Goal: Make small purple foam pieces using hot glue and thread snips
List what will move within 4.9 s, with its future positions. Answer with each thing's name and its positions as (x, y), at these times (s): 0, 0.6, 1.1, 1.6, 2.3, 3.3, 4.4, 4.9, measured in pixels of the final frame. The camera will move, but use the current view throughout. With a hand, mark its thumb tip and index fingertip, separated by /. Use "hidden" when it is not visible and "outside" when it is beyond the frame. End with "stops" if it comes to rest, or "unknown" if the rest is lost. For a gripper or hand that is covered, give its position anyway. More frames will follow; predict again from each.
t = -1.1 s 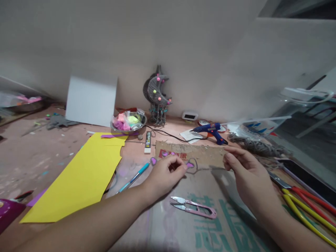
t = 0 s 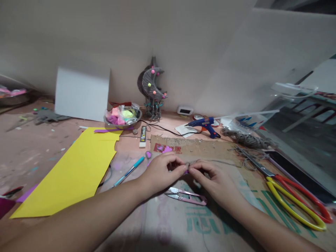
gray yarn strand: (192, 162) (200, 162) (189, 162) (192, 162) (195, 163) (194, 164) stops
right hand: (190, 169)/(189, 175) (222, 149)/(213, 158) (191, 166)/(189, 168) (194, 162)/(192, 170) (203, 160)/(200, 157) (193, 169)/(192, 175) (199, 167)/(198, 161) (192, 169)/(191, 173)

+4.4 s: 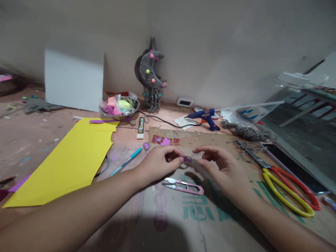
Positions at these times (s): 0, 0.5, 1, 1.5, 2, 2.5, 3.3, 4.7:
pink thread snips: (184, 186) (184, 186) (184, 186) (184, 186) (184, 186) (176, 187) (199, 155) (201, 152)
gray yarn strand: (192, 159) (192, 158) (189, 161) (195, 158) (201, 155) (206, 159) (186, 169) (187, 186)
right hand: (198, 158)/(197, 152) (191, 160)/(190, 164) (192, 162)/(189, 156) (192, 163)/(189, 165) (196, 191)/(192, 186) (189, 192)/(177, 190) (200, 158)/(190, 147) (201, 155)/(193, 143)

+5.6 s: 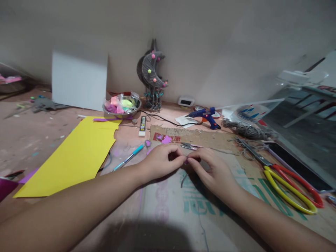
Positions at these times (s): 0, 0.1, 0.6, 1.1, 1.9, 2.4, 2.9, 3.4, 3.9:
right hand: (190, 159)/(189, 162) (192, 158)/(189, 161) (202, 150)/(200, 142) (191, 158)/(190, 165) (191, 158)/(189, 162) stops

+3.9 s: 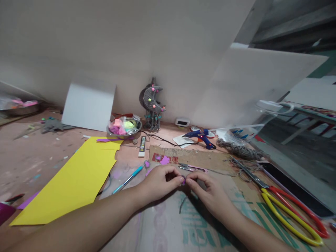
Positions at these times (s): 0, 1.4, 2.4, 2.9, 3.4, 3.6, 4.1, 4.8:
gray yarn strand: (183, 203) (183, 203) (183, 203) (183, 203) (183, 203) (183, 203) (188, 174) (186, 177)
right hand: (188, 179)/(186, 184) (189, 190)/(191, 192) (189, 178)/(185, 186) (191, 180)/(190, 182) (190, 185)/(189, 183) (188, 201)/(182, 194) (197, 181)/(193, 178) (186, 181)/(185, 184)

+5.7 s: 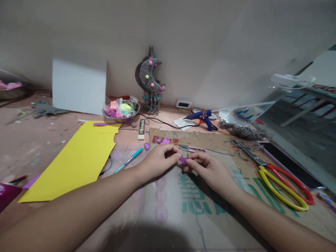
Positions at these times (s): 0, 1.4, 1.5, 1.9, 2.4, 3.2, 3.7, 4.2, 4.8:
small purple foam piece: (183, 160) (178, 149) (180, 150) (182, 153) (183, 154) (184, 157) (184, 157) (182, 153) (180, 152)
pink thread snips: (192, 149) (192, 149) (192, 149) (189, 149) (206, 143) (193, 155) (193, 155) (193, 153) (192, 156)
gray yarn strand: (188, 154) (183, 176) stops
left hand: (181, 154)/(181, 159) (177, 148)/(175, 152) (179, 149)/(178, 153) (180, 153)/(180, 157) (179, 154)/(179, 158) (180, 156)/(180, 160) (180, 157)/(181, 161) (179, 154)/(178, 158) (176, 153)/(173, 156)
right hand: (186, 160)/(186, 164) (192, 170)/(183, 162) (201, 153)/(194, 148) (194, 153)/(189, 148) (209, 146)/(201, 137) (193, 157)/(189, 151) (192, 158)/(188, 153) (195, 156)/(190, 151) (192, 159)/(190, 152)

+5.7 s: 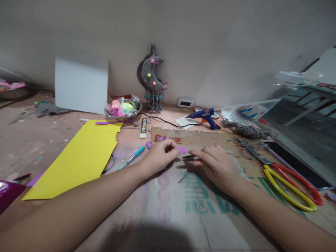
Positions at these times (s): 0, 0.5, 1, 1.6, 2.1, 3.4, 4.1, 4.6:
small purple foam piece: (182, 150) (182, 149) (188, 154) (188, 155) (187, 154) (185, 155) (184, 153) (183, 152)
pink thread snips: (194, 158) (200, 150) (205, 155) (207, 152) (205, 155) (189, 148) (188, 148) (203, 137)
left hand: (179, 151)/(176, 154) (180, 149)/(176, 153) (185, 154)/(186, 157) (185, 156)/(187, 157) (184, 156)/(189, 156) (185, 153)/(186, 159) (184, 152)/(182, 157) (183, 151)/(180, 156)
right hand: (195, 162)/(190, 154) (199, 153)/(195, 147) (195, 157)/(193, 154) (197, 152)/(195, 150) (196, 153)/(191, 156) (197, 148)/(189, 138) (191, 153)/(188, 149) (213, 142)/(208, 137)

